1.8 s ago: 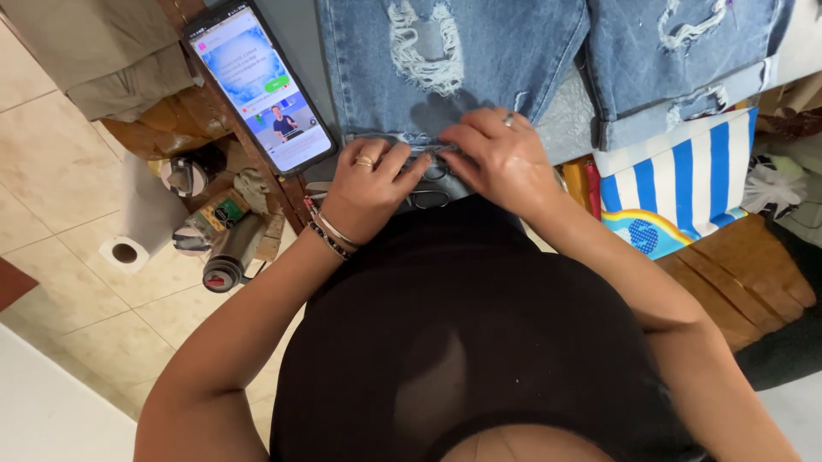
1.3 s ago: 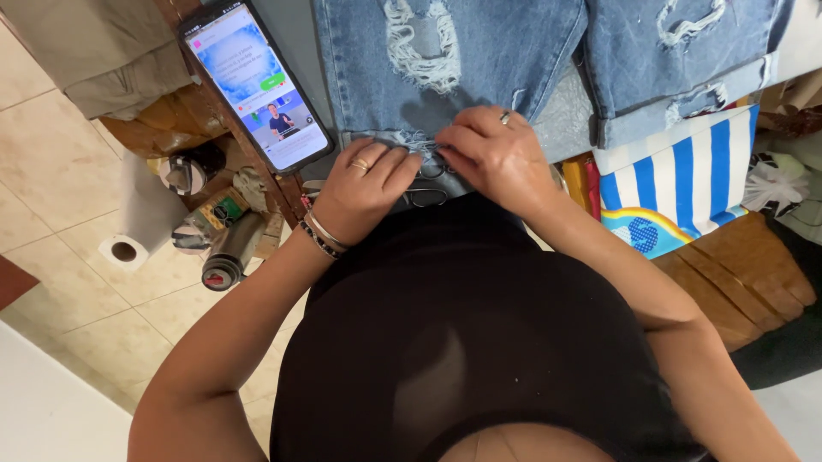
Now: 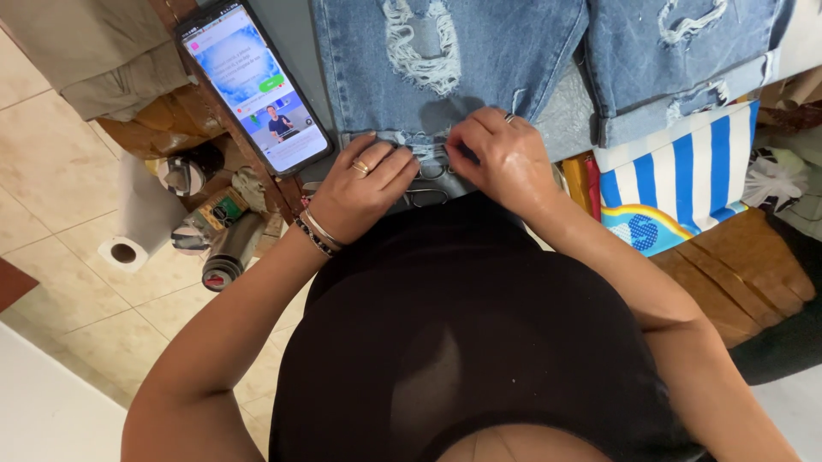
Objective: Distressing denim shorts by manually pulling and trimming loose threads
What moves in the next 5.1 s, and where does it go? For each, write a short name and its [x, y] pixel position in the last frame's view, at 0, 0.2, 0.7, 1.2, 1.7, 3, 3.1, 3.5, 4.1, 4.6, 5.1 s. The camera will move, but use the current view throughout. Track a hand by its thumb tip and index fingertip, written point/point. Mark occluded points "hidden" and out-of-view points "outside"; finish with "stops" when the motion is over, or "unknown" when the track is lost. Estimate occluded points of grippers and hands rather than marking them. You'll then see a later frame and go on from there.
left hand: [410, 169]/[416, 159] [415, 171]/[422, 163] [430, 170]/[445, 156] [422, 173]/[431, 160] [390, 174]/[394, 161] [399, 179]/[405, 161] [399, 180]/[406, 160] [423, 183]/[423, 157] [434, 185]/[436, 161] [416, 189]/[417, 171] [407, 188]/[410, 162]
right hand: [447, 149]/[456, 141] [466, 148]/[467, 139] [462, 155]/[459, 142] [466, 158]/[464, 145] [455, 156]/[459, 149] [456, 158]/[464, 154] [460, 159]/[467, 155] [447, 158]/[455, 151] [454, 161]/[460, 153] [476, 166]/[486, 153] [496, 175]/[503, 170]

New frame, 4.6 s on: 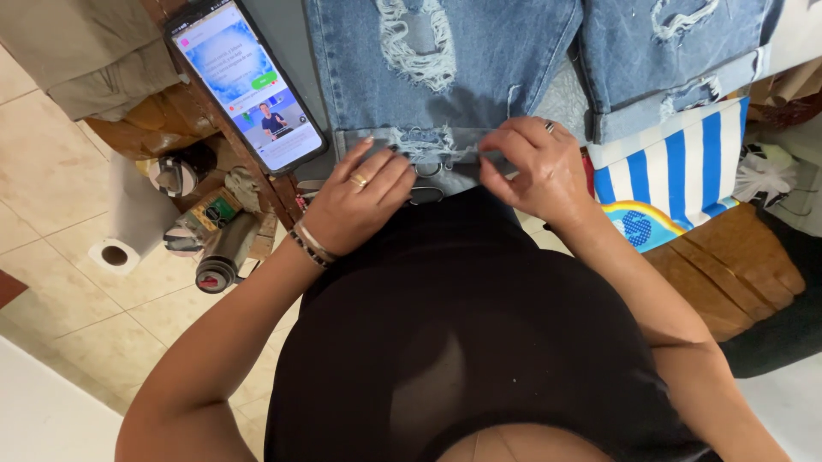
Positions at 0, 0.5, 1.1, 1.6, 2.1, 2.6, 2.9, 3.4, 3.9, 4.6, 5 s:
small tuft of pale denim threads: hidden hidden [472, 174] [455, 185] [457, 186] [459, 187] [462, 182] [470, 184] [479, 186] [433, 237] [428, 244]
left hand: [414, 186]/[415, 168] [404, 185]/[408, 159] [428, 191]/[441, 171] [419, 191]/[423, 178] [424, 185]/[436, 170] [434, 186]/[440, 169] [442, 185]/[442, 161] [439, 189]/[451, 159] [402, 193]/[409, 176] [425, 238]/[430, 232] [429, 243]/[433, 235]
right hand: [474, 163]/[483, 149] [494, 171]/[501, 167] [480, 182]/[484, 180] [459, 189]/[470, 191] [461, 188]/[474, 191] [468, 187]/[480, 193] [465, 186]/[478, 187] [468, 187]/[481, 189] [489, 198]/[495, 204] [435, 246]/[441, 239] [430, 246]/[441, 243]

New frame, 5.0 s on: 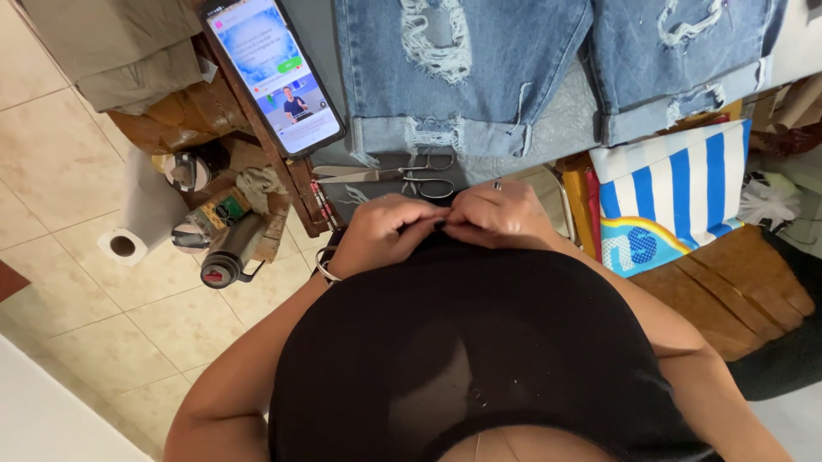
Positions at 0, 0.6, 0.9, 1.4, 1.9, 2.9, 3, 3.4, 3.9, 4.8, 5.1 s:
small tuft of pale denim threads: [441, 223] [403, 203] hidden hidden hidden hidden hidden hidden hidden hidden hidden
left hand: [442, 222]/[446, 214] [390, 207]/[399, 200] [299, 199]/[311, 195] [404, 176]/[403, 144] [404, 187]/[407, 147] [411, 167]/[405, 150] [413, 163]/[404, 150] [411, 154]/[413, 149] [415, 157]/[422, 151] [416, 143]/[417, 141] [408, 144]/[411, 142]
right hand: [442, 225]/[454, 223] [434, 221]/[445, 218] [455, 156]/[449, 148] [432, 137]/[431, 128] [425, 137]/[430, 127] [447, 148]/[445, 136] [439, 152]/[439, 140] [441, 163]/[449, 155] [447, 164]/[455, 153] [452, 153]/[452, 137] [444, 149]/[444, 140]

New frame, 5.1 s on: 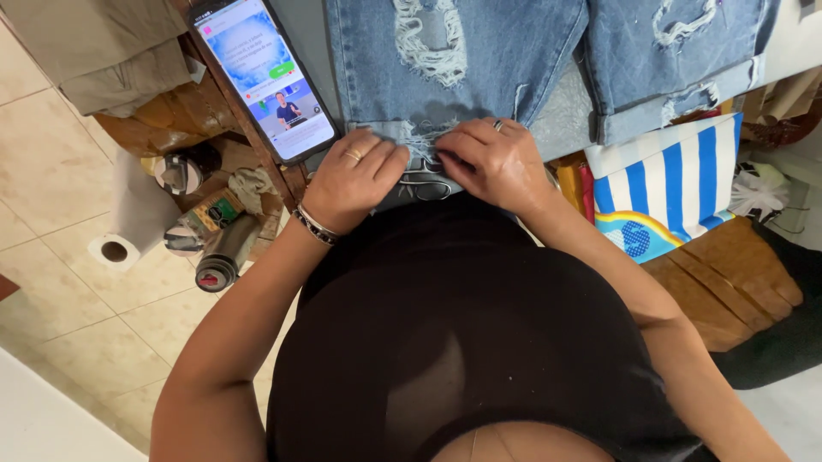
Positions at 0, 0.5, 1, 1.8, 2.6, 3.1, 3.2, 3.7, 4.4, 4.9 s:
ripped blue denim shorts: [523, 53] [522, 50] [524, 40] [529, 38] [531, 37] [534, 42] [533, 44] [534, 49] [530, 46] [527, 30]
left hand: [404, 150]/[407, 147] [398, 137]/[392, 121] [401, 140]/[392, 124] [378, 166]/[387, 149] [414, 204]/[421, 151] [388, 170]/[393, 143] [383, 159]/[391, 140] [387, 142]/[396, 128] [394, 172]/[401, 165] [389, 135]/[391, 150]
right hand: [440, 153]/[440, 144] [469, 137]/[470, 124] [467, 132]/[467, 116] [517, 143]/[530, 147] [444, 203]/[444, 137] [458, 179]/[464, 136] [457, 168]/[459, 143] [468, 158]/[462, 131] [453, 151]/[446, 134] [457, 155]/[455, 138]

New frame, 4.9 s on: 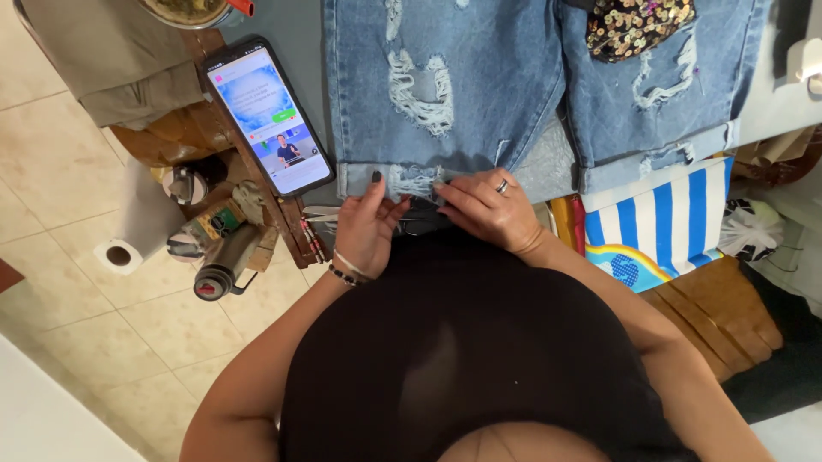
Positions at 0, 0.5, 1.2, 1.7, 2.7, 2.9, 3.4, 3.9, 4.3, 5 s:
ripped blue denim shorts: [511, 96] [511, 86] [507, 70] [505, 65] [506, 65] [504, 67] [507, 73] [506, 75] [509, 80] [509, 84]
left hand: [382, 177]/[383, 190] [404, 168]/[406, 168] [396, 189]/[398, 195] [409, 197]/[407, 182] [402, 169]/[403, 173] [401, 164]/[404, 172] [398, 166]/[401, 176] [397, 168]/[401, 177] [398, 165]/[402, 176] [397, 173]/[396, 183]
right hand: [441, 204]/[439, 190] [450, 163]/[440, 149] [410, 167]/[410, 160] [410, 165]/[411, 158] [414, 162]/[410, 150] [437, 168]/[436, 151] [431, 168]/[429, 156] [432, 168]/[430, 159] [466, 155]/[459, 145] [564, 134]/[568, 127]

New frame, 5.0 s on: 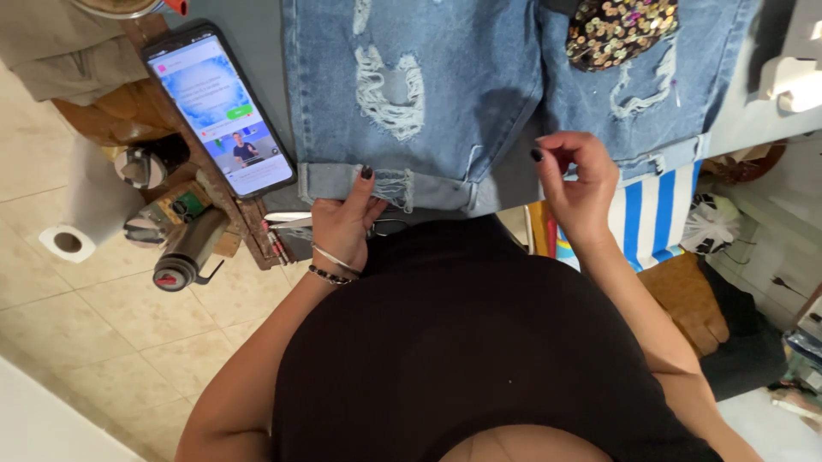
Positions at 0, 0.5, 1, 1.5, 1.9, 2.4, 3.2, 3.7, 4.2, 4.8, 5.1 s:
left hand: [366, 177]/[366, 186] [370, 182]/[368, 189] [379, 195]/[369, 190] [378, 198]/[369, 195] [374, 198]/[366, 197] [379, 187]/[368, 184] [377, 191]/[367, 188] [377, 194]/[370, 190] [383, 222]/[383, 210] [418, 190]/[409, 191] [417, 185]/[403, 186]
right hand: [536, 152]/[540, 145] [430, 180]/[422, 172] [418, 171]/[408, 165] [434, 200]/[431, 165] [445, 200]/[445, 172] [451, 196]/[457, 189] [453, 200]/[455, 197] [409, 178]/[413, 170] [455, 178]/[451, 180] [445, 191]/[448, 186] [447, 184]/[456, 181]

